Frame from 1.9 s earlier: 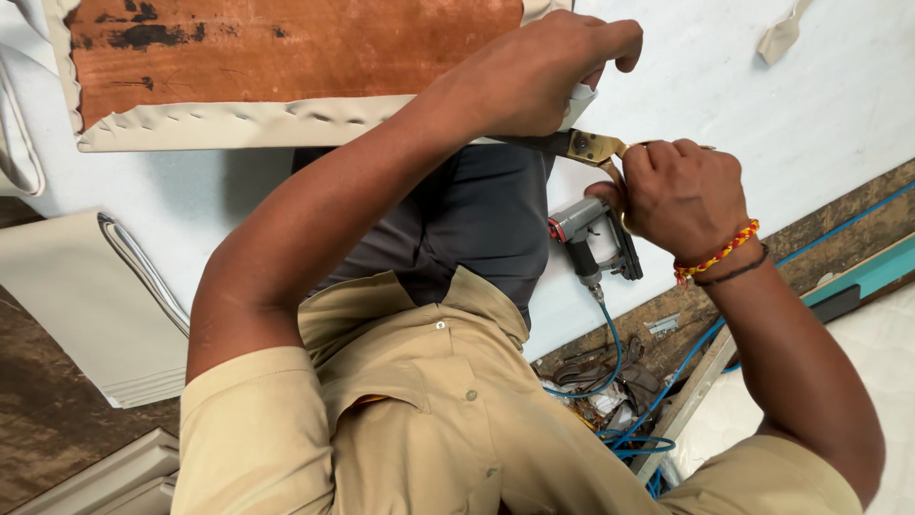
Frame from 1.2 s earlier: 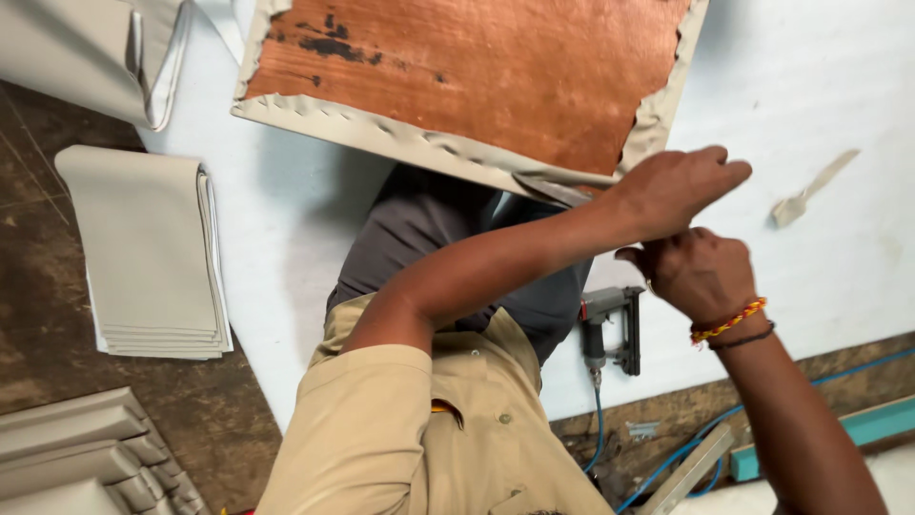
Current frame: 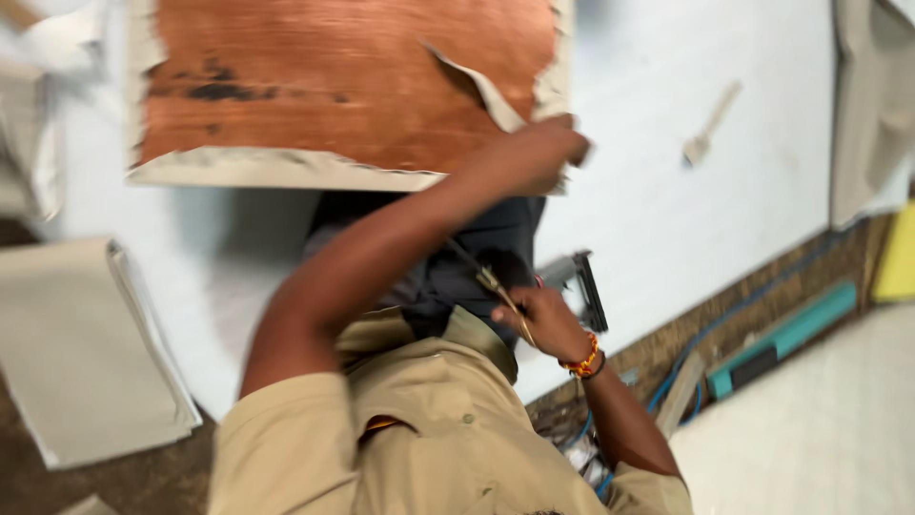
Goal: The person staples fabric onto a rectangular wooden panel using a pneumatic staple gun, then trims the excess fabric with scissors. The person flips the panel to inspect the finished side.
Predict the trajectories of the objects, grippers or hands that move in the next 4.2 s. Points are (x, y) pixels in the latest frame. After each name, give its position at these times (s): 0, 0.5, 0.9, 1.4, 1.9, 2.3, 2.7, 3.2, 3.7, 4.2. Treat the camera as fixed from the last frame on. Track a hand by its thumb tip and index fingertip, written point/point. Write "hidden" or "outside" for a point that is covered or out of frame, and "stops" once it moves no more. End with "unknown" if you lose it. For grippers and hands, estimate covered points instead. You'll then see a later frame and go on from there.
brass-handled scissors: (489, 280) (532, 308) (505, 306) (500, 309) (489, 307) (491, 286) (502, 252) (534, 239) (556, 230) (547, 231)
long beige fabric strip: (493, 97) (468, 95) (464, 106) (457, 120) (449, 126) (454, 128) (452, 126) (450, 128) (452, 134) (463, 145)
left hand: (558, 177)/(575, 165) (526, 181)/(531, 174) (502, 195)/(516, 189) (494, 215)/(504, 210) (488, 225)/(492, 219) (493, 228)/(495, 218) (491, 227)/(493, 217) (488, 231)/(493, 220) (489, 235)/(487, 227) (504, 241)/(496, 232)
right hand: (493, 317)/(509, 313) (570, 348)/(529, 364) (548, 336)/(506, 364) (539, 338)/(502, 370) (505, 339)/(494, 369) (520, 319)/(488, 348) (523, 278)/(495, 314) (567, 258)/(553, 302) (593, 243)/(583, 290) (599, 237)/(572, 289)

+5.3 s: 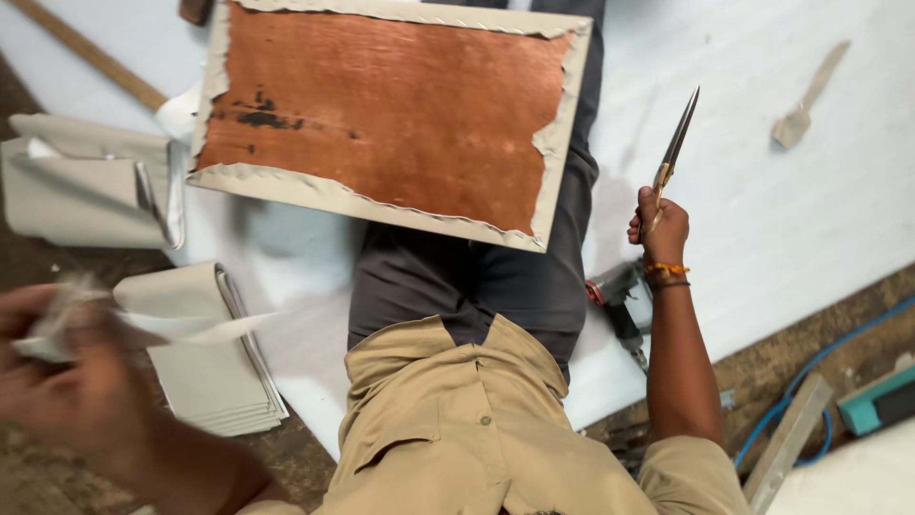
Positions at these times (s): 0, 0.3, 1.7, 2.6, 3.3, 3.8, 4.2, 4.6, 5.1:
wooden panel upholstered in beige fabric: (389, 117) (389, 117) (500, 137) (506, 8) (500, 42) (500, 48) (489, 48) (506, 40) (515, 40)
brass-handled scissors: (665, 172) (650, 163) (630, 196) stops
left hand: (74, 325)/(53, 315) (22, 258)/outside (292, 163)/(241, 114) outside/(319, 24) (339, 25)/(329, 58) (343, 37)/(330, 54) (345, 47)/(327, 68) (343, 47)/(334, 60) (346, 68)/(336, 76)
right hand: (642, 182)/(636, 212) (615, 180)/(638, 194) (818, 171)/(785, 130) (741, 46)/(691, 63) (663, 41)/(702, 34) outside unknown

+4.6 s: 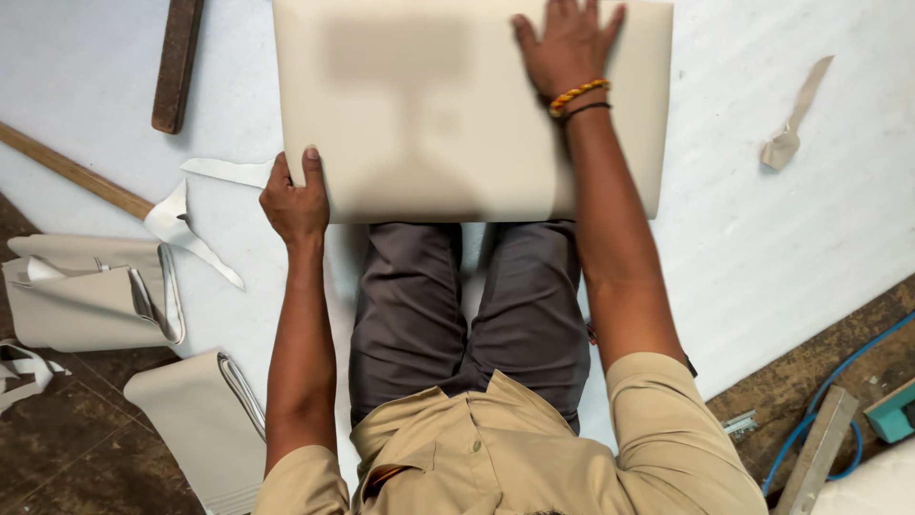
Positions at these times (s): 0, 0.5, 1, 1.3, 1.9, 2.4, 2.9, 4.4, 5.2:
wooden panel upholstered in beige fabric: (472, 107) (483, 106) (483, 112) (478, 107) (486, 100) (486, 99) (491, 129) (461, 222) (490, 221)
left hand: (311, 137)/(306, 145) (318, 151)/(311, 155) (327, 154)/(321, 161) (316, 148)/(311, 150) (306, 151)/(296, 140) (305, 156)/(300, 143) (298, 204)/(271, 165) outside (476, 16)/outside
right hand: (514, 12)/outside (320, 47)/outside (553, 13)/outside (670, 9)/(699, 14) (709, 15)/(728, 14) (716, 23)/(729, 22) (785, 120)/(811, 88) (508, 426)/(554, 391) (460, 399)/(525, 349)

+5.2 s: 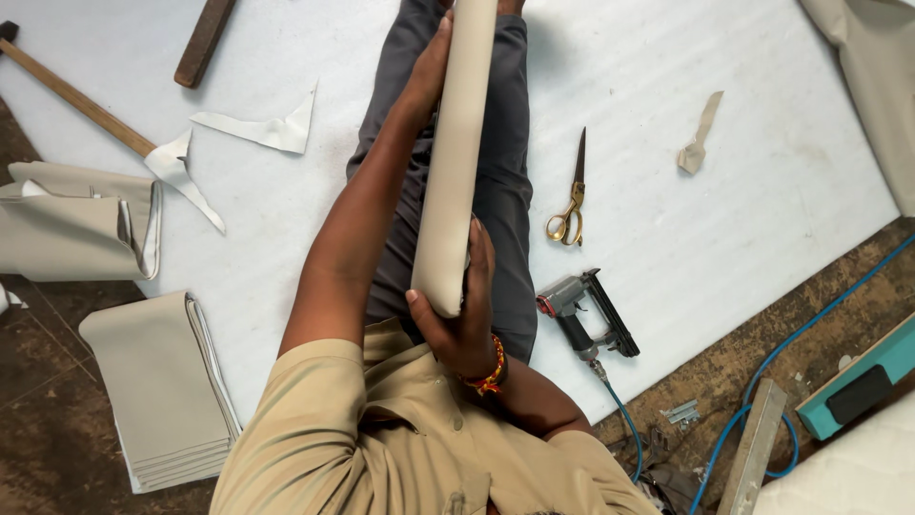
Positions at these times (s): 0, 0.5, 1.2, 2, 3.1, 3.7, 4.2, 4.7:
wooden panel upholstered in beige fabric: (457, 150) (456, 154) (439, 149) (466, 157) (471, 166) (482, 152) (488, 152) (484, 167)
left hand: (455, 2)/outside (500, 137)/(444, 50) (457, 149)/(475, 67) outside (498, 162)/(512, 105) (482, 353)/(506, 295) (479, 286)/(517, 242) (499, 152)/(530, 111)
right hand: (422, 291)/(478, 230) (421, 306)/(469, 247) (402, 312)/(446, 254) (435, 326)/(482, 271) (450, 330)/(502, 276) (445, 327)/(445, 280) (447, 335)/(451, 300) (443, 333)/(442, 328)

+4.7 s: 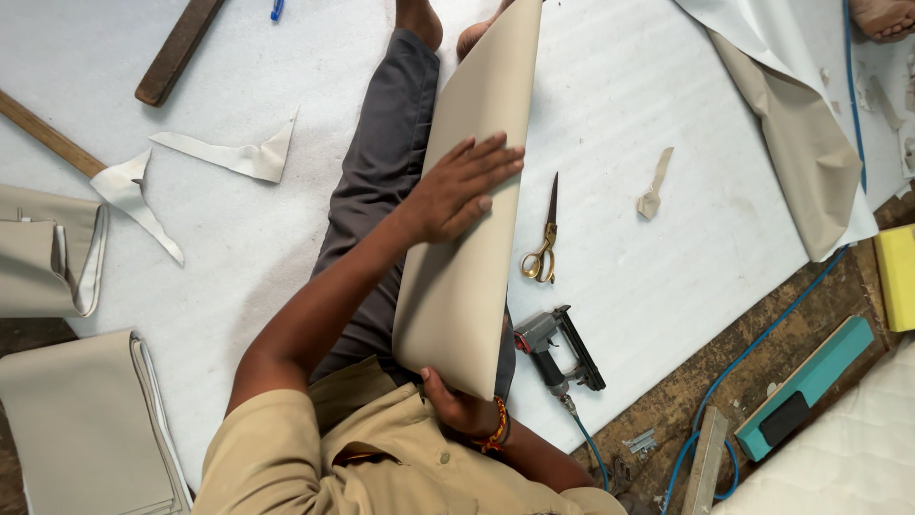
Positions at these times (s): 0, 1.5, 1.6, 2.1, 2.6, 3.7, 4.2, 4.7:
wooden panel upholstered in beige fabric: (469, 207) (511, 206) (512, 206) (526, 206) (539, 210) (521, 201) (451, 201) (506, 194)
left hand: (490, 197)/(519, 160) (447, 214)/(434, 202) (445, 241)/(432, 227) (458, 343)/(434, 312) (463, 302)/(459, 288) (432, 283)/(423, 216) (337, 290)/(327, 267) (424, 265)/(415, 249)
right hand: (424, 372)/(424, 367) (507, 355)/(522, 358) (504, 353)/(518, 357) (537, 345)/(554, 343) (633, 332)/(626, 305) (636, 342)/(612, 302) (497, 346)/(475, 352) (552, 309)/(529, 324)

